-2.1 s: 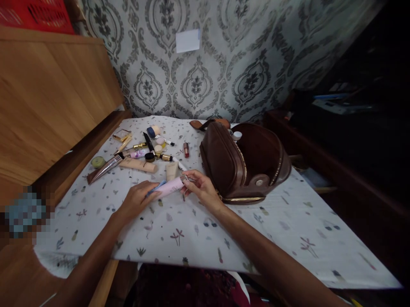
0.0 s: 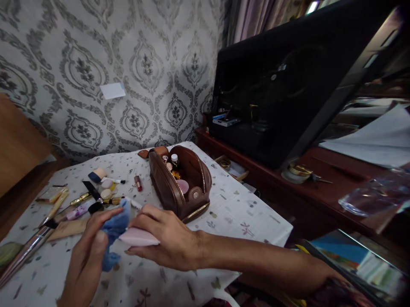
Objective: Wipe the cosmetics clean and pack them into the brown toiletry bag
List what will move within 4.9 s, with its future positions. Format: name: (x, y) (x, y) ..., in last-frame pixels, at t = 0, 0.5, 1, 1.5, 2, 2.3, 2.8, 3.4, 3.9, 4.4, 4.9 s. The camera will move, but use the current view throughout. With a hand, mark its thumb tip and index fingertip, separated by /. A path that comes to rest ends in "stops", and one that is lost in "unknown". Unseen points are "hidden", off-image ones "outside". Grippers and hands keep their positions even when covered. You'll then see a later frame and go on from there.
pale pink cosmetic tube: (139, 237) (161, 191) (188, 160) (185, 163) (187, 168) (186, 170) (187, 170) (187, 164) stops
blue wiping cloth: (123, 244) (136, 230) (141, 223) (144, 223) (145, 226) (145, 227) (145, 226) (146, 226) (135, 222) (95, 214) (116, 214)
right hand: (126, 252)/(127, 230) (157, 174)/(160, 176) (187, 154)/(188, 156) (186, 156)/(186, 155) (186, 156)/(183, 151) (185, 159)/(183, 153) (187, 157)/(185, 157) (190, 139)/(189, 144) (163, 193)/(162, 200) (128, 246)/(124, 240) (132, 238)/(123, 238)

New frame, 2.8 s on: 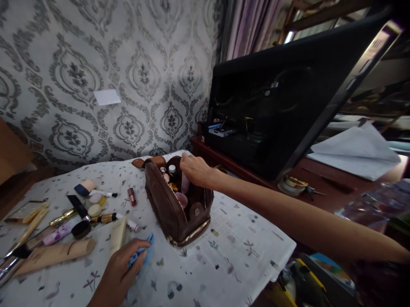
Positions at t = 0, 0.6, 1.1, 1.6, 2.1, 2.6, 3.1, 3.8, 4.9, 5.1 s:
blue wiping cloth: (140, 252) (140, 252) (127, 247) (78, 241) (104, 238) (117, 227) outside (4, 291) (93, 289) (105, 284)
metallic rose-gold tube: (6, 270) (6, 270) (6, 270) (6, 270) (6, 270) (6, 270) outside (25, 281) (119, 268) (133, 266)
cream tube with white cap: (118, 235) (118, 235) (118, 235) (115, 240) (117, 240) (114, 237) (111, 234) (108, 236) (111, 234) (111, 234)
left hand: (146, 253)/(151, 247) (145, 251)/(151, 250) (131, 241)/(135, 236) (72, 223)/(76, 220) (103, 231)/(110, 226) (117, 235)/(125, 231) (6, 268)/(11, 252) (30, 242)/(23, 244) (110, 235)/(105, 242) (114, 234)/(115, 247)
right hand: (186, 169)/(183, 168) (190, 151)/(189, 156) (164, 215)/(162, 223) (117, 278)/(113, 270) (124, 268)/(112, 267) (115, 260)/(119, 248) (122, 249)/(116, 238) (113, 260)/(106, 249) (111, 300)/(114, 260) (135, 292)/(130, 254)

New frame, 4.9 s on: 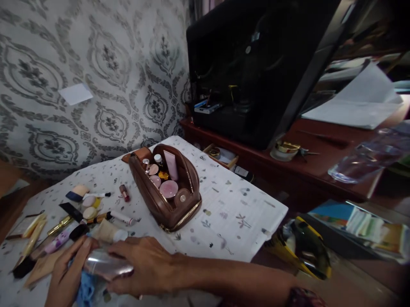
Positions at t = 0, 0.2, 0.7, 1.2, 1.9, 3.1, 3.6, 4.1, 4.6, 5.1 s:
blue wiping cloth: (86, 287) (96, 281) (104, 284) (113, 286) hidden (152, 228) (154, 228) (155, 227) stops
metallic rose-gold tube: (108, 265) (120, 262) (133, 251) (139, 261) (123, 256) (181, 172) (160, 171) (158, 173) stops
left hand: (95, 236)/(96, 243) (99, 235)/(105, 245) unknown
right hand: (100, 295)/(104, 258) (123, 284)/(119, 250) (159, 257)/(143, 245) (172, 288)/(154, 254) (135, 294)/(140, 284) (192, 168)/(197, 176) (161, 174)/(161, 178) unknown

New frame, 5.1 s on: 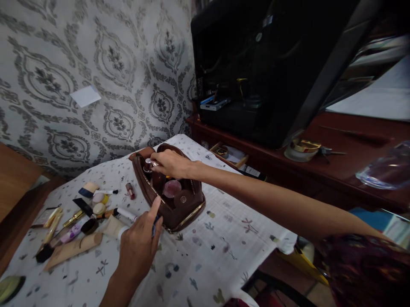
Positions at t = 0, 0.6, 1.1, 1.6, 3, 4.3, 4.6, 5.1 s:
blue wiping cloth: (155, 227) (155, 227) (154, 228) (154, 227) (134, 249) (143, 251) (139, 252) (137, 250)
metallic rose-gold tube: (158, 176) (154, 175) (159, 177) (160, 170) (159, 174) (178, 172) stops
left hand: (161, 219)/(159, 196) (161, 219)/(159, 196) (161, 219)/(160, 195) (160, 220)/(159, 196) (136, 246)/(140, 235) (137, 255)/(144, 239) (137, 251)/(143, 238) (137, 248)/(143, 235)
right hand: (153, 167)/(153, 165) (152, 164)/(148, 170) (158, 164)/(147, 164) (157, 149)/(154, 152) (158, 164)/(157, 164) (174, 161)/(174, 162) (177, 161)/(177, 163) (174, 162)/(170, 162)

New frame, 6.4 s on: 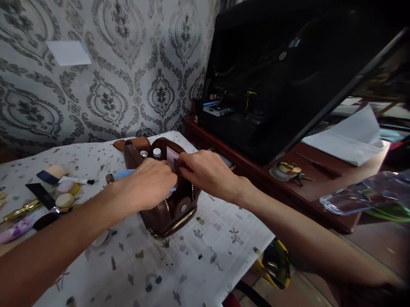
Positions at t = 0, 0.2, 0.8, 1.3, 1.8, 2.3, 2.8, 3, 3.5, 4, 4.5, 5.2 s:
blue wiping cloth: (124, 175) (128, 174) (133, 191) (129, 178) (127, 178) (149, 190) (148, 190) (149, 190) (148, 191) (147, 192) (147, 192) (146, 188)
metallic rose-gold tube: (183, 181) (183, 180) (182, 178) (181, 177) (181, 177) (181, 176) (181, 178) (181, 176) (180, 174) (180, 172) (179, 167) (178, 167)
left hand: (163, 183)/(164, 192) (161, 191)/(159, 200) (159, 203)/(157, 210) (154, 204)/(162, 207) (159, 199)/(160, 204) (172, 169)/(167, 162) (175, 167)/(170, 165) (176, 168)/(172, 165) (174, 170)/(169, 168) (175, 171)/(165, 171) (176, 170)/(166, 169) (173, 169)/(165, 170)
right hand: (183, 165)/(184, 169) (182, 161)/(182, 165) (179, 157)/(179, 158) (179, 157)/(178, 155) (176, 156)/(178, 158) (180, 159)/(179, 155) (181, 164)/(180, 160) (180, 167)/(182, 165) (186, 168)/(179, 159) (193, 172)/(183, 151) (184, 166)/(184, 161) (183, 167)/(180, 152)

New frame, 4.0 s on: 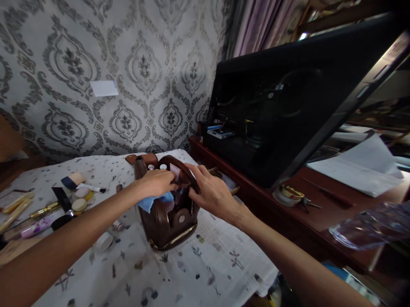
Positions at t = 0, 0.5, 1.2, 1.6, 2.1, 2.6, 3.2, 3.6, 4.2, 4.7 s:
blue wiping cloth: (151, 202) (151, 202) (151, 199) (146, 186) (105, 278) (84, 267) (100, 235) (94, 232) (83, 235) (69, 249)
cream tube with white cap: (102, 240) (102, 240) (102, 240) (102, 240) (102, 240) (102, 240) (103, 236) (100, 234) (102, 228) (99, 233)
left hand: (178, 186)/(169, 185) (178, 184)/(170, 183) (176, 183)/(169, 184) (155, 159)/(149, 175) (103, 283)/(110, 272) (73, 274)/(89, 260) (89, 244)/(102, 225) (83, 244)/(97, 221) (87, 240)/(90, 220) (86, 239)/(87, 234)
right hand: (193, 187)/(185, 168) (186, 181)/(186, 177) (185, 182)/(183, 169) (188, 193)/(184, 183) (128, 285)/(122, 284) (102, 252)/(100, 236) (102, 245)/(99, 231) (103, 243)/(99, 228) (105, 230)/(106, 221) (100, 233)/(110, 228)

